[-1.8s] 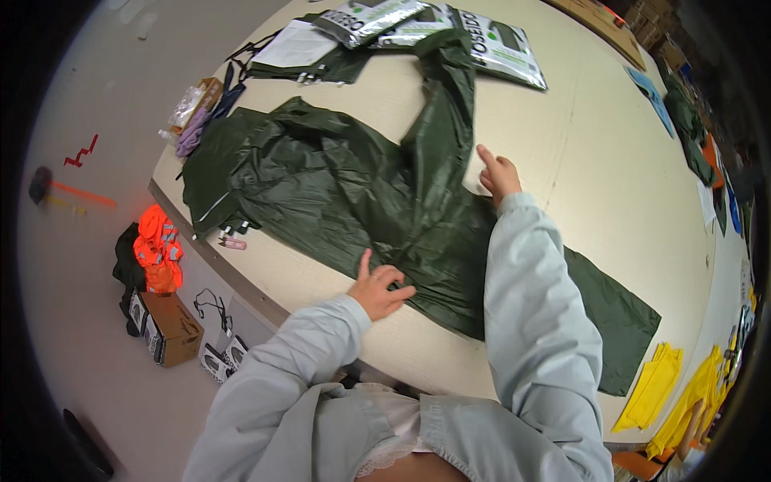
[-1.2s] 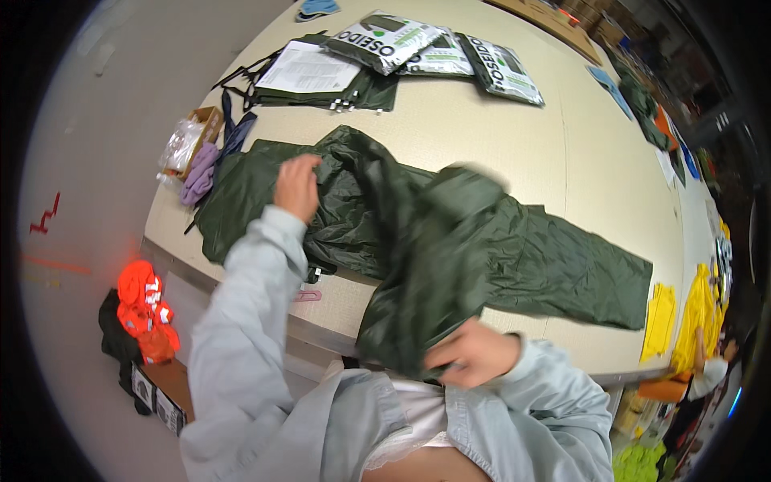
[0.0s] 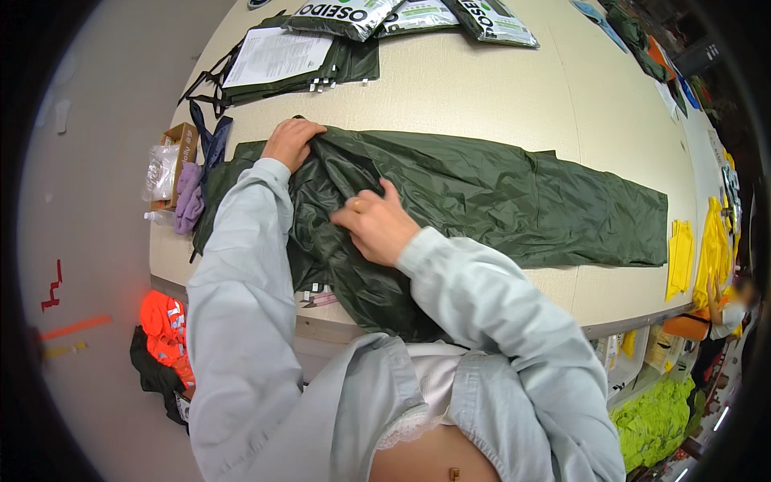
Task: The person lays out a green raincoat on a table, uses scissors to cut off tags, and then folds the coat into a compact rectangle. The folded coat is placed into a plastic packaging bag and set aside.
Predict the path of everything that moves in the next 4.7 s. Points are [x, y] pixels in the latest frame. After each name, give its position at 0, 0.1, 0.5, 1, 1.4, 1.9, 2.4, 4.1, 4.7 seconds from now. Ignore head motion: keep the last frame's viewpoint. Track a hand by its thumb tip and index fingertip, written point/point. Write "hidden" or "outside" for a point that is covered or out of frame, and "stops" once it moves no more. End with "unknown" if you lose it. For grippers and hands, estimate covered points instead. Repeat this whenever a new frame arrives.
dark green raincoat: [446, 205] [434, 196] [457, 224] [444, 241] [462, 234] [472, 202] [508, 205] [540, 212] [538, 213]
left hand: [304, 145]/[321, 129] [303, 147]/[320, 129] [304, 147]/[318, 127] [285, 158]/[304, 150] [289, 168]/[301, 165] [303, 145]/[291, 151] [400, 202]/[400, 176] [439, 188]/[436, 158] [444, 177]/[444, 150]
right hand: [369, 231]/[346, 217] [414, 263]/[404, 258] [593, 411]/[595, 417] outside [711, 349]/[702, 339] [471, 245]/[473, 239] [558, 222]/[561, 209] [625, 206]/[618, 203] [639, 189]/[630, 184]

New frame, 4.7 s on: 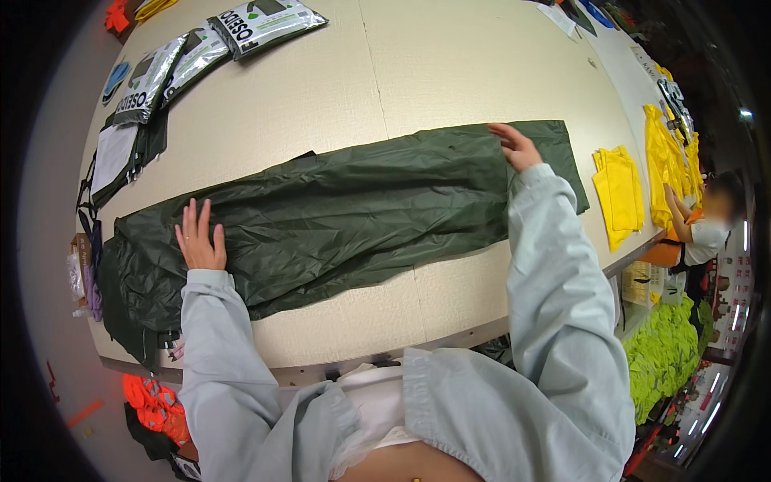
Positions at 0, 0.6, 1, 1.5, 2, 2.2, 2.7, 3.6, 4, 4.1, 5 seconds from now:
dark green raincoat: [349, 217] [351, 219] [351, 219] [351, 219] [351, 219] [351, 219] [366, 204] [379, 178] [272, 218] [276, 220] [306, 237]
left hand: [218, 225]/[206, 201] [225, 229]/[203, 208] [220, 228]/[199, 205] [235, 245]/[212, 221] unknown
right hand: [500, 133]/[488, 131] [489, 149]/[485, 152] [500, 168]/[495, 144] [403, 198]/[423, 148] [410, 166]/[428, 140] [457, 167]/[481, 142] [522, 207]/[524, 193] [240, 181]/[219, 122] [365, 214]/[365, 173] [401, 204]/[405, 167] [410, 239]/[425, 211]

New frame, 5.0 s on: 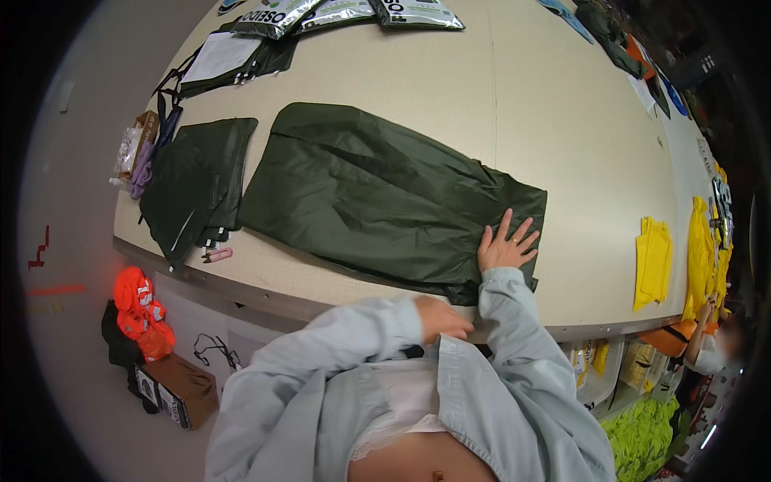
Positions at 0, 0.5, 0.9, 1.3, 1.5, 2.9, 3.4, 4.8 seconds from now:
dark green raincoat: [392, 199] [380, 196] [382, 194] [385, 203] [359, 204] [330, 169] [352, 179] [399, 203]
left hand: [460, 338]/[466, 326] [267, 202]/[253, 191] [271, 149]/[268, 142] [281, 137]/[282, 142] [267, 155]/[265, 160] [282, 189]/[287, 178] [291, 216]/[307, 205] [291, 176]/[288, 162]
right hand: [489, 230]/[510, 211] [365, 194]/[378, 160] [329, 170]/[339, 149] [297, 190]/[297, 181] [308, 141]/[314, 130] [335, 104]/[334, 102] [351, 113]/[340, 94] [498, 172]/[499, 174]

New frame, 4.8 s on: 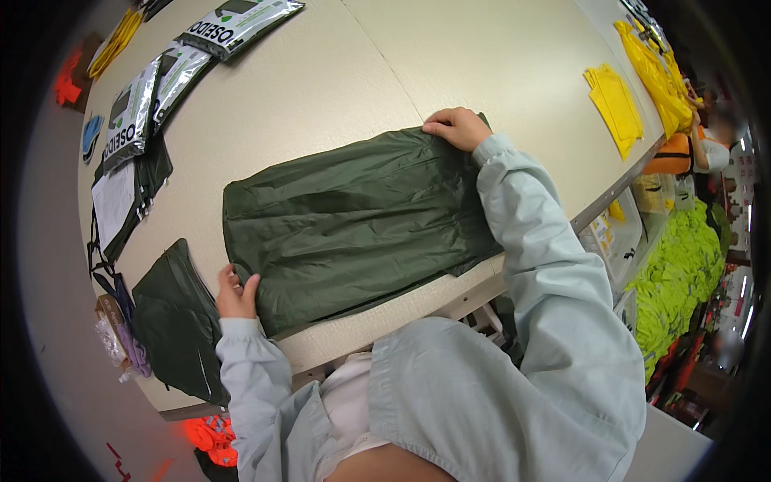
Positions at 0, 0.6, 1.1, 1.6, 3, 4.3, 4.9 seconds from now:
dark green raincoat: [355, 223] [382, 211] [399, 194] [398, 202] [388, 215] [313, 249] [309, 229]
left hand: [247, 271]/[235, 260] [412, 209]/[418, 189] [390, 153]/[380, 136] [398, 140]/[391, 141] [304, 206]/[283, 176] [289, 255]/[273, 239] [270, 262]/[262, 245]
right hand: [425, 128]/[427, 127] [387, 138]/[392, 138] [426, 159]/[427, 146] [417, 184]/[417, 161] [395, 183]/[394, 155] [305, 272]/[335, 248] [309, 278]/[291, 242]

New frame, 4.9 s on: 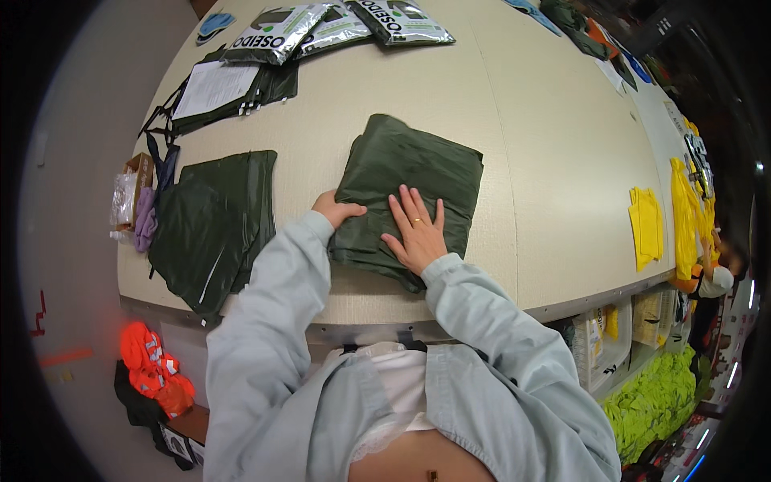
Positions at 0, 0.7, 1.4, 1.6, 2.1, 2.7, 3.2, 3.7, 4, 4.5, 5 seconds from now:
dark green raincoat: [407, 199] [406, 256] [392, 261] [390, 261] [394, 265] [398, 248] [418, 231] [431, 231] [432, 234] [466, 279] [479, 287]
dark green storage pouch: [199, 245] [199, 245] [199, 245] [199, 245] [199, 245] [199, 245] [199, 245] [197, 235] [202, 230] [349, 222] [390, 207]
left hand: [365, 204]/[356, 193] [350, 288]/[334, 253] [350, 272]/[325, 251] [353, 275]/[326, 256] [352, 263]/[347, 259] [373, 276]/[365, 266] [418, 285]/[432, 247] [224, 253]/[209, 244] [209, 252]/[203, 250] [378, 228]/[372, 227] [442, 269]/[433, 265]
right hand: [387, 236]/[393, 199] [512, 254]/[501, 265] [433, 269]/[481, 241] [417, 247]/[443, 207] [433, 265]/[469, 248] [413, 272]/[416, 252] [416, 246]/[439, 215] [442, 229]/[446, 206] [441, 231]/[448, 193] [490, 278]/[453, 247] [467, 271]/[458, 247]

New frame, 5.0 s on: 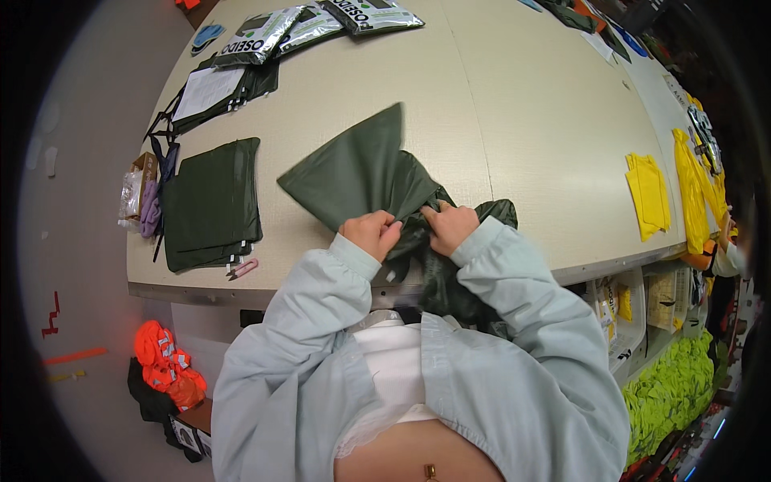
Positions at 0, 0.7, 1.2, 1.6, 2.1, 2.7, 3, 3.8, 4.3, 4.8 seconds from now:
dark green raincoat: [448, 247] [417, 266] [411, 234] [441, 227] [432, 221] [421, 193] [424, 183] [430, 172] [434, 164] [430, 172]
dark green storage pouch: [355, 175] [406, 148] [381, 183] [382, 186] [371, 185] [345, 208] [342, 201] [344, 193] [390, 226] [401, 254]
left hand: [399, 225]/[392, 222] [370, 165]/[406, 166] [366, 237]/[357, 219] [407, 242]/[406, 238] [403, 228]/[397, 227] [385, 240]/[381, 240] [380, 240]/[373, 240] [391, 219]/[389, 222] [439, 250]/[442, 243] [389, 198]/[406, 181]
right hand: [435, 232]/[425, 209] [429, 214]/[438, 196] [396, 202]/[401, 195] [395, 219]/[397, 212] [390, 186]/[390, 179] [359, 197]/[360, 190] [351, 193]/[350, 186] [407, 235]/[403, 225] [435, 205]/[435, 195] [423, 221]/[421, 215]

